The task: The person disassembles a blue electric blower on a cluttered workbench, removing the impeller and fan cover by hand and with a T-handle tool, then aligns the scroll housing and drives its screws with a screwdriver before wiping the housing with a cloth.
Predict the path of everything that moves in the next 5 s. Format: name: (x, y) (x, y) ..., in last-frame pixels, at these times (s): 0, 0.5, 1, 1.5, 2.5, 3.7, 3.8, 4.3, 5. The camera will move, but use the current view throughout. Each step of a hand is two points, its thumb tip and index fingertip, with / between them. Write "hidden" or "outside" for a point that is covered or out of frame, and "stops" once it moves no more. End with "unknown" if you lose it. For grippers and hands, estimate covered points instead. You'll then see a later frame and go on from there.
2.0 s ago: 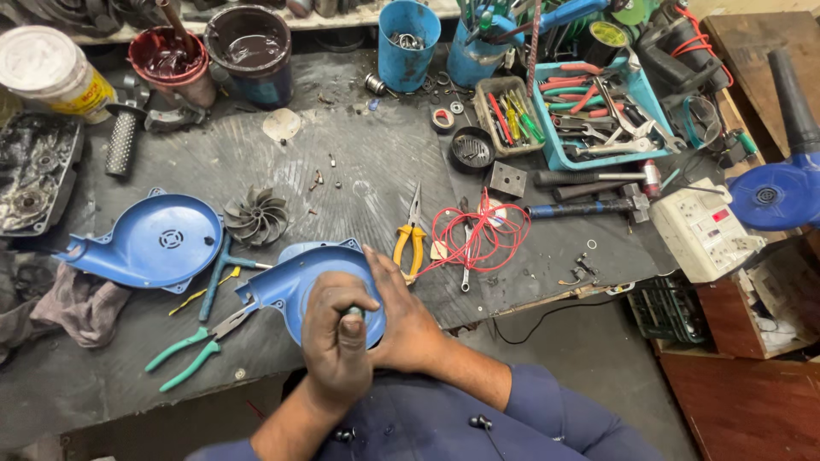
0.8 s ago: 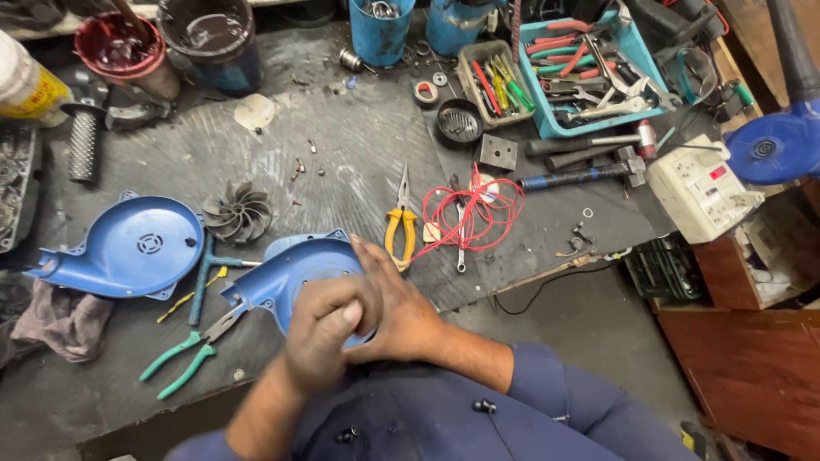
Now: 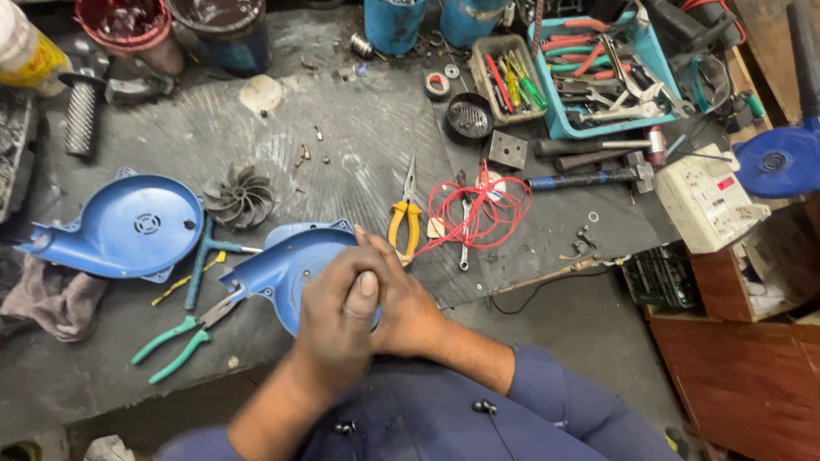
green-handled screwdriver: hidden hidden (362, 280) (248, 341) hidden hidden (292, 317) (296, 317) hidden
left hand: (375, 283)/(380, 299) (372, 304)/(376, 313) (365, 310)/(374, 279) (274, 342)/(221, 327) (321, 338)/(331, 305) (299, 327)/(304, 284) (301, 325)/(299, 281) (309, 319)/(285, 275) (301, 327)/(310, 296)
right hand: (341, 329)/(356, 235) (347, 326)/(359, 229) (342, 350)/(361, 229) (322, 323)/(319, 303) (333, 309)/(302, 284) (302, 327)/(291, 308) (300, 329)/(301, 301) (303, 325)/(311, 300) (304, 320)/(308, 298)

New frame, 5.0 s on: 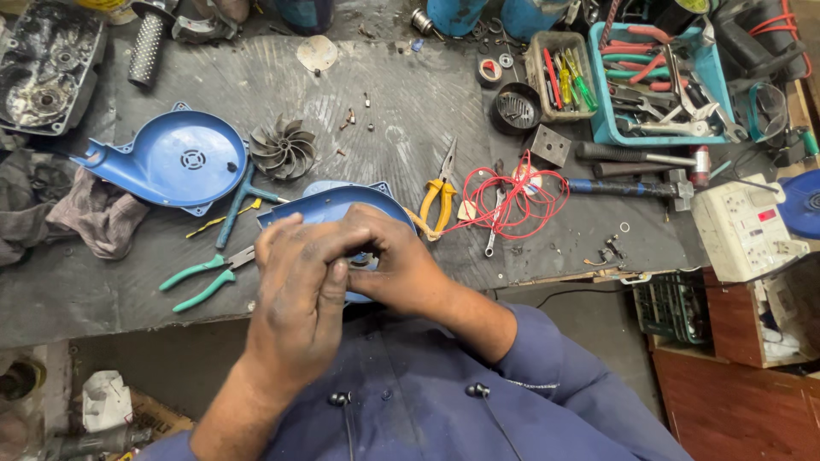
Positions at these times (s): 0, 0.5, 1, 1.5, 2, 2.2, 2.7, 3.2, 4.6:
green-handled screwdriver: hidden hidden hidden (336, 255) (359, 220) (356, 220) (374, 224) (394, 229) hidden
blue blower scroll housing with motor: (336, 215) (334, 226) (339, 227) (357, 240) (364, 249) (367, 248) (380, 253) (393, 246) (381, 261)
left hand: (338, 270)/(350, 243) (341, 235)/(360, 252) (333, 297)/(338, 313) (325, 272)/(345, 222) (371, 224)/(361, 185) (374, 220)/(364, 178) (413, 218)/(424, 187) (404, 237)/(435, 192) (414, 224)/(441, 183)
right hand: (333, 271)/(342, 250) (352, 303)/(360, 224) (348, 307)/(371, 214) (402, 262)/(433, 212) (388, 243)/(394, 223) (383, 242)/(386, 225) (395, 250)/(387, 214) (408, 236)/(390, 207) (391, 226)/(399, 204)

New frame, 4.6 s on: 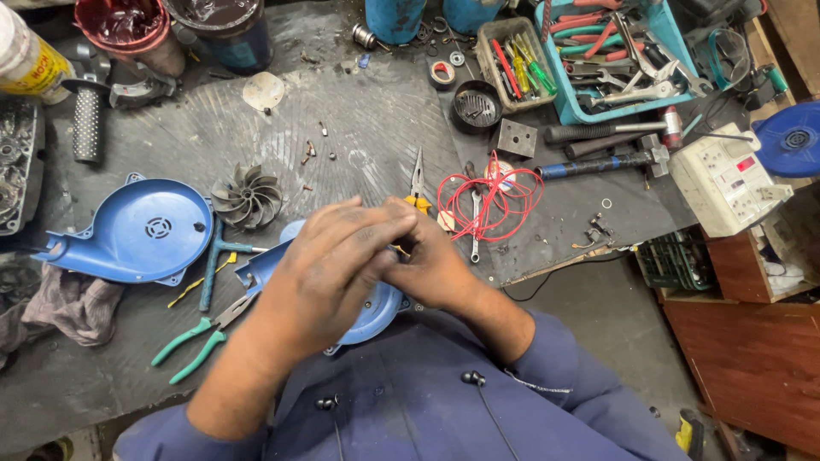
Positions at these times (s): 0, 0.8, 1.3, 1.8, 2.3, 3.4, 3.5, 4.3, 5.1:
green-handled screwdriver: hidden hidden hidden hidden (332, 265) (402, 157) stops
pinkish-grey cloth: (70, 305) (70, 305) (70, 305) (70, 305) hidden (200, 345) (260, 282) (321, 250) (325, 289)
blue blower scroll housing with motor: (356, 307) (364, 292) (342, 295) (342, 295) (343, 286) (326, 281) (332, 285) (341, 278) (320, 262)
left hand: (382, 265)/(399, 223) (363, 243)/(372, 248) (378, 216)/(376, 253) (361, 236)/(349, 268) (307, 235)/(344, 208) (267, 293)/(160, 245) (316, 280)/(226, 224) (336, 342)/(322, 254) (362, 354)/(347, 287)
right hand: (366, 260)/(369, 236) (384, 273)/(385, 231) (375, 275)/(366, 258) (378, 278)/(364, 255) (376, 287)/(376, 235) (389, 291)/(384, 245) (378, 320)/(368, 258) (359, 334)/(362, 233) (368, 279)/(383, 218)

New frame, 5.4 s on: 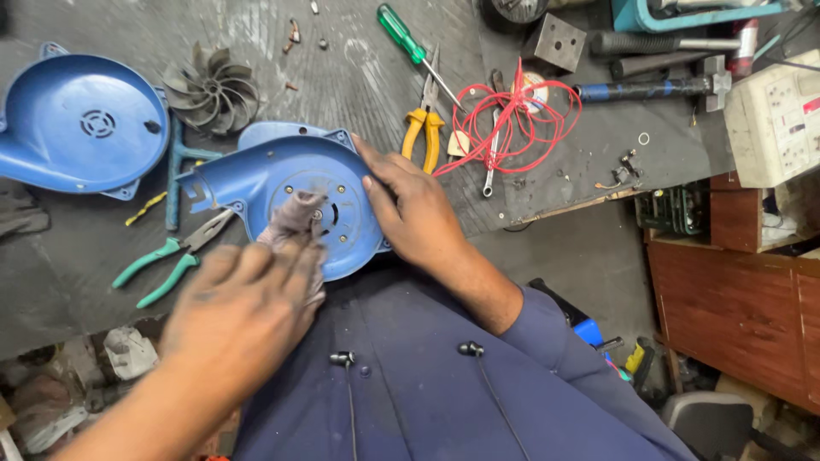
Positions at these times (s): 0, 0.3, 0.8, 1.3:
pinkish-grey cloth: (293, 230) (292, 183) (321, 274) (348, 175)
blue blower scroll housing with motor: (305, 199) (313, 210) (306, 209) (307, 253)
left hand: (301, 302)/(305, 243) (299, 292)/(298, 172) (303, 316)/(343, 280) (288, 176)/(324, 158)
right hand: (368, 186)/(357, 138) (364, 187)/(350, 135) (370, 191)/(355, 144) (419, 186)/(419, 150)

